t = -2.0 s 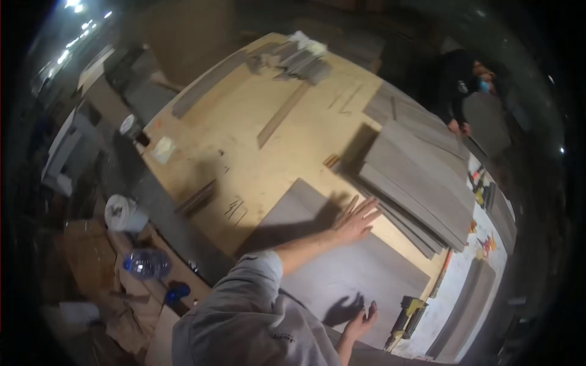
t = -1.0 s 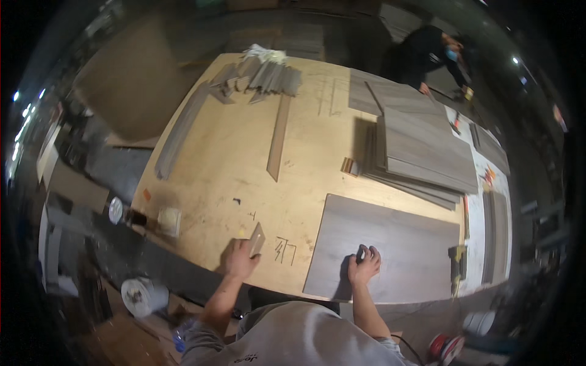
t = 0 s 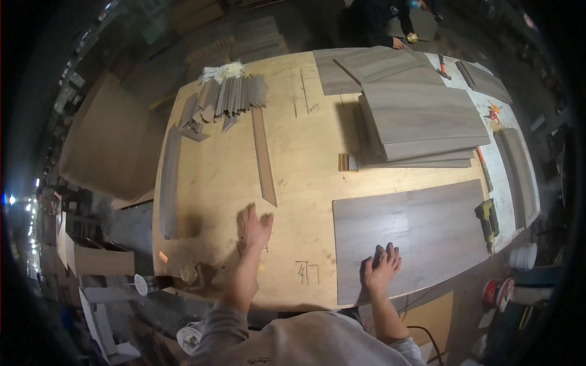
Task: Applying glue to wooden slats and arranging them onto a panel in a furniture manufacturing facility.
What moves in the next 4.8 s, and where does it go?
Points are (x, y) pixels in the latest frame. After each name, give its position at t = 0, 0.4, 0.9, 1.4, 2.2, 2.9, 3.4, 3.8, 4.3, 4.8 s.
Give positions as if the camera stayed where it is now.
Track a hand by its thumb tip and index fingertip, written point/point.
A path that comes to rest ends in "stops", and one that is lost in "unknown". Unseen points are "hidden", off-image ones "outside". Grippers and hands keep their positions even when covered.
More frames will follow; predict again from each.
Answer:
short mitered wooden piece: (261, 262) (253, 264) (245, 266) stops
long mitered wooden slat: (263, 156) (269, 160) (301, 197) (313, 188) stops
bundle of long mitered slats: (170, 181) (170, 181) (170, 181) (170, 181) (170, 181) (170, 181) (170, 181) (173, 172) (170, 174) (219, 192)
left hand: (271, 216)/(252, 205) (282, 212)/(267, 208) (309, 258)/(296, 241) (264, 236)/(258, 224) (228, 225)/(217, 214) (228, 225)/(218, 214) (224, 219)/(213, 208) (180, 208)/(163, 192) (175, 212)/(165, 202) (230, 240)/(227, 230)
right hand: (372, 260)/(381, 248) (371, 260)/(380, 248) (364, 256)/(375, 243) (310, 249)/(323, 233) (310, 251)/(324, 235) (313, 252)/(326, 237) (317, 250)/(331, 235) (313, 251)/(329, 236) (313, 251)/(326, 235) (310, 246)/(324, 231)

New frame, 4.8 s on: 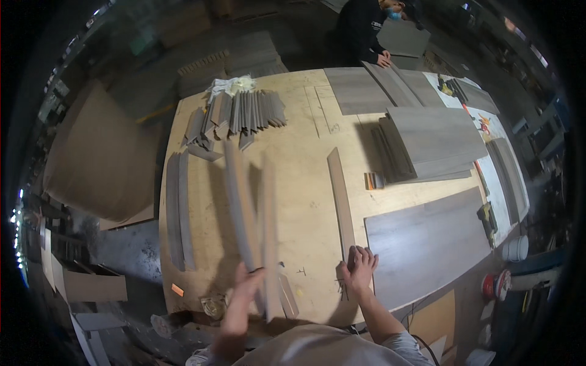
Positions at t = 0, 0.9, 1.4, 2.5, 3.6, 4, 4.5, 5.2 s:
long mitered wooden slat: (342, 205) (342, 196) (347, 190) (351, 182) (353, 187) stops
bundle of long mitered slats: (247, 218) (313, 214) (315, 212) (315, 199) (318, 202) stops
pair of long mitered slats: (184, 210) (184, 210) (184, 210) (184, 210) (184, 210) (180, 211) (181, 207) (216, 234)
left hand: (264, 269)/(257, 257) (311, 244)/(303, 247) (297, 245)/(291, 246) (312, 231)/(305, 216) (206, 258)/(190, 250) (197, 249)/(182, 244) (197, 247)/(188, 243) (243, 289)/(239, 284)
right hand: (343, 264)/(355, 248) (331, 257)/(340, 239) (327, 255)/(334, 236) (329, 242)/(338, 221) (365, 269)/(379, 254) (364, 268)/(377, 254) (358, 272)/(372, 257) (281, 299)/(294, 272)

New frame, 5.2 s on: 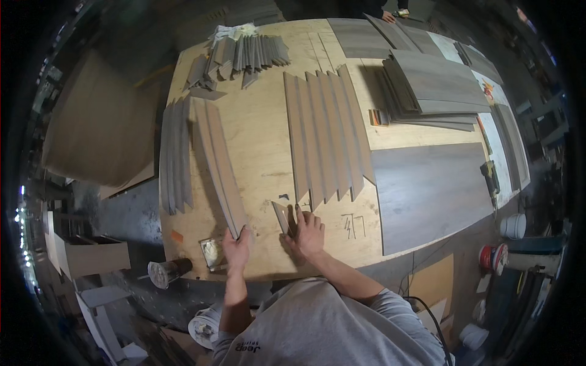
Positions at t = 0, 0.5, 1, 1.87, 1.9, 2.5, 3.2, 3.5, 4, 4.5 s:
short mitered wooden piece: (285, 222) (338, 234) (345, 234) (342, 232) (341, 232) (270, 225) (273, 241) (293, 245) (357, 227) (359, 237)
pair of long mitered slats: (218, 167) (275, 145) (274, 141) (281, 139) (282, 139) (280, 145) stops
left hand: (245, 228)/(241, 223) (282, 196)/(279, 196) (270, 194)/(262, 191) (287, 193)/(270, 177) (287, 193)/(270, 178) (280, 256)/(274, 249) (278, 256)/(270, 247) (297, 261)/(295, 251) (276, 261)/(275, 255) (203, 199)/(193, 191)
right hand: (285, 239)/(299, 208) (341, 251)/(349, 224) (346, 247)/(356, 226) (347, 248)/(355, 227) (347, 247)/(355, 226) (276, 240)/(277, 214) (286, 258)/(288, 245) (310, 262)/(307, 242) (363, 248)/(374, 229) (306, 232)/(311, 215)

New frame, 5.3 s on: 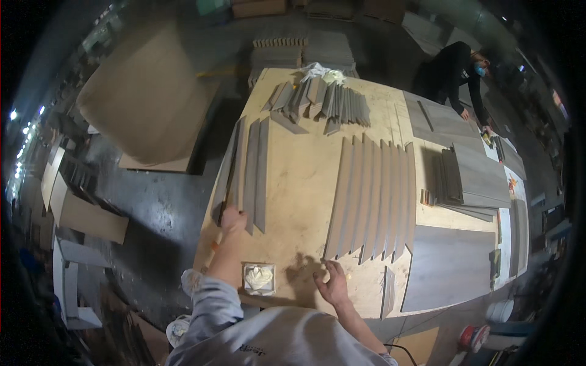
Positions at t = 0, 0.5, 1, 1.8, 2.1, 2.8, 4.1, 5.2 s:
pair of long mitered slats: (236, 169) (321, 196) stops
cream-colored glue piping bag: (259, 278) (259, 278) (259, 278) (259, 278) (259, 278) (264, 279) (331, 273) (339, 267)
left hand: (243, 213)/(234, 209) (310, 245)/(302, 239) (302, 232)/(295, 219) (304, 237)/(299, 224) (297, 285)/(297, 278) (267, 290)/(252, 271) (297, 277)/(299, 268) (334, 292)/(333, 264)
right hand: (317, 276)/(325, 261) (326, 264)/(332, 251) (323, 270)/(328, 256) (319, 265)/(324, 248) (321, 273)/(324, 267) (274, 285)/(272, 276) (334, 276)/(322, 264) (344, 274)/(338, 253)

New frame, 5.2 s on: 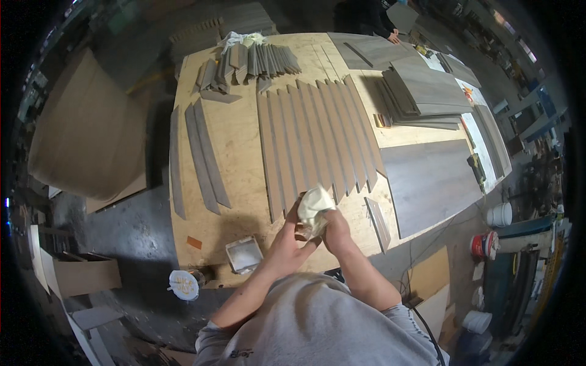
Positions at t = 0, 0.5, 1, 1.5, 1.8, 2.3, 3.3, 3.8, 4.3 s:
cream-colored glue piping bag: (313, 210) (330, 202) (420, 154) (382, 96) (363, 79) (357, 78) (375, 106) (389, 145) (399, 164)
left hand: (318, 238)/(306, 209) (320, 234)/(321, 214) (264, 181)/(257, 172) (248, 173)/(242, 163) (244, 177)/(237, 169) (242, 186)/(234, 177) (244, 179)/(235, 170) (246, 173)/(238, 163) (245, 172)/(236, 163)
right hand: (322, 215)/(307, 197) (315, 212)/(321, 192) (420, 156)/(412, 151) (381, 96)/(376, 98) (360, 78)/(362, 82) (355, 76)/(357, 82) (371, 108)/(373, 113) (385, 152)/(385, 155) (392, 173)/(392, 176)

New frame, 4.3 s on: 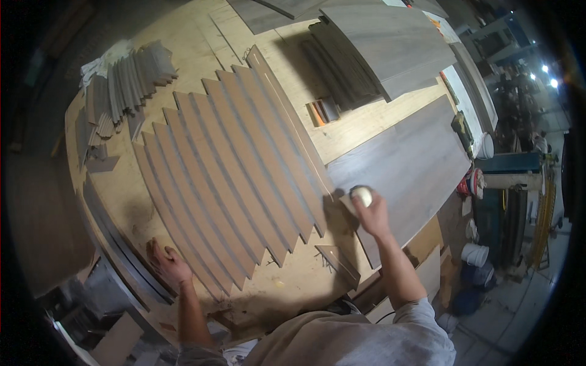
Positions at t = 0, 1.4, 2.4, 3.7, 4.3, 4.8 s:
cream-colored glue piping bag: (359, 198) (287, 98) (350, 206) (273, 105) (324, 211) (324, 178)
right hand: (351, 196)/(351, 194) (277, 91)/(285, 95) (343, 204)/(344, 202) (262, 100)/(272, 101) (316, 207)/(320, 205) (316, 174)/(316, 171)

